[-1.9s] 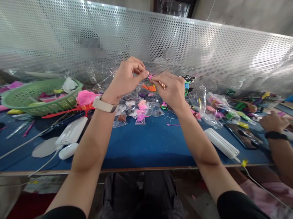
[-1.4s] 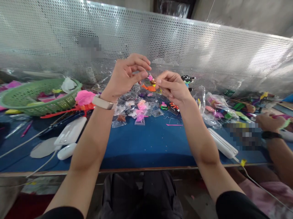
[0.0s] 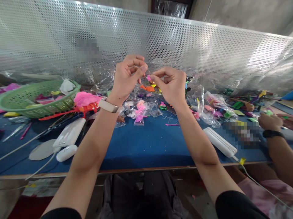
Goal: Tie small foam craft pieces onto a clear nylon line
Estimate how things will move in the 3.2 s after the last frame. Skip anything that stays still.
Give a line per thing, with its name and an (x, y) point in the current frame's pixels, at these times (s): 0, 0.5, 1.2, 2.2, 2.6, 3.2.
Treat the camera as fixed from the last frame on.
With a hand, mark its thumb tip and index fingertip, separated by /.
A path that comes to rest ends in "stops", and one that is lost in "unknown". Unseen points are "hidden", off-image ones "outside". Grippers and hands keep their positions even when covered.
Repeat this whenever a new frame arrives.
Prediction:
clear nylon line: (149, 71) (160, 66) (159, 69) (153, 67) (153, 66) (150, 71)
left hand: (148, 65)/(148, 68) (165, 85)/(157, 86) (160, 84)/(154, 90) (152, 74)/(151, 82) (152, 78)/(151, 82) (152, 74)/(147, 81)
right hand: (149, 74)/(151, 80) (158, 65)/(158, 70) (161, 66)/(161, 70) (152, 69)/(151, 72) (151, 71)/(150, 74) (148, 74)/(149, 75)

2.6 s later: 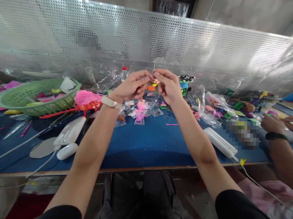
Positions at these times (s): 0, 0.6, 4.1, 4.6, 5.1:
clear nylon line: (154, 66) (151, 70) (166, 40) (167, 40) (155, 62)
right hand: (152, 70)/(152, 73) (150, 73)/(151, 75) (182, 55)/(175, 65) (185, 56)/(176, 64) (165, 79)/(163, 84)

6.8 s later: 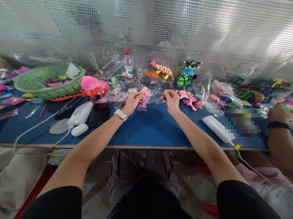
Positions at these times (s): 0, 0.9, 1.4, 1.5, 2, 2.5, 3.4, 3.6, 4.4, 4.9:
clear nylon line: (153, 89) (155, 88) (156, 88) (156, 88) (155, 87) (148, 90) (151, 93) stops
left hand: (145, 93)/(145, 96) (144, 97)/(148, 98) (143, 98)/(146, 99) (143, 99)/(146, 100) (143, 96)/(143, 96) (134, 90)/(134, 85) (135, 91)/(134, 89) (135, 92)/(134, 90) (139, 91)/(138, 91) (139, 89)/(139, 90)
right hand: (163, 89)/(164, 92) (165, 88)/(168, 91) (165, 88)/(169, 91) (165, 89)/(170, 91) (166, 88)/(168, 91) (158, 96)/(162, 93) (160, 94)/(168, 92) (159, 93)/(167, 91) (160, 91)/(163, 93) (157, 92)/(158, 95)

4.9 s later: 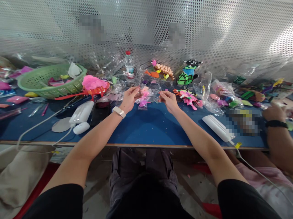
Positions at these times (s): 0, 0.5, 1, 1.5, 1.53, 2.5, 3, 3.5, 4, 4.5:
clear nylon line: (151, 92) (150, 93) (150, 93) (152, 98) (152, 98) (149, 101) (152, 101) (153, 109) (153, 115) (152, 112)
left hand: (140, 88)/(140, 89) (139, 84)/(141, 89) (139, 82)/(142, 93) (144, 88)/(145, 90) (143, 88)/(144, 90) (137, 85)/(140, 88) (145, 92)/(146, 95) (142, 90)/(144, 94) (145, 92)/(149, 94) (146, 91)/(146, 98)
right hand: (158, 91)/(159, 94) (157, 95)/(156, 96) (155, 94)/(157, 95) (155, 94)/(158, 95) (155, 95)/(158, 95) (153, 95)/(155, 99) (157, 91)/(155, 96) (155, 93)/(154, 98) (157, 92)/(155, 97) (158, 91)/(158, 94)

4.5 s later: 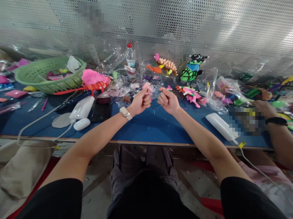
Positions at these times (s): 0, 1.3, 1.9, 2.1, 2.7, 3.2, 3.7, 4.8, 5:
clear nylon line: (154, 109) (160, 107) (162, 108) (162, 106) (168, 100) (167, 104) (164, 99) (163, 103) (164, 103)
left hand: (148, 87)/(148, 95) (154, 92)/(154, 101) (156, 98)/(158, 102) (155, 99)/(157, 100) (158, 105)/(155, 110) (159, 106)/(155, 110) (156, 94)/(150, 102) (156, 97)/(152, 102) (156, 97)/(153, 105)
right hand: (161, 87)/(161, 90) (167, 79)/(165, 89) (168, 82)/(168, 83) (168, 81)/(168, 83) (173, 77)/(170, 82) (166, 83)/(166, 87) (169, 82)/(171, 86) (166, 84)/(169, 88) (167, 85)/(170, 88)

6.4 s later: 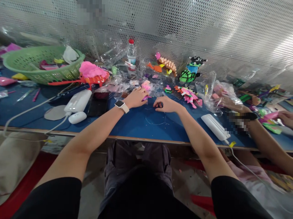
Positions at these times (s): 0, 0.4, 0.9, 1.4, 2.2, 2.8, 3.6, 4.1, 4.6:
clear nylon line: (156, 120) hidden hidden hidden hidden hidden (151, 114) stops
left hand: (147, 101)/(148, 98) (160, 120)/(160, 115) (162, 122)/(163, 112) (160, 114)/(158, 108) (160, 115)/(157, 108) (160, 113)/(160, 105) (139, 108)/(138, 108) (137, 106)/(138, 108) (137, 106)/(137, 108)
right hand: (156, 110)/(154, 109) (155, 106)/(153, 106) (153, 97)/(152, 100) (162, 111)/(160, 111) stops

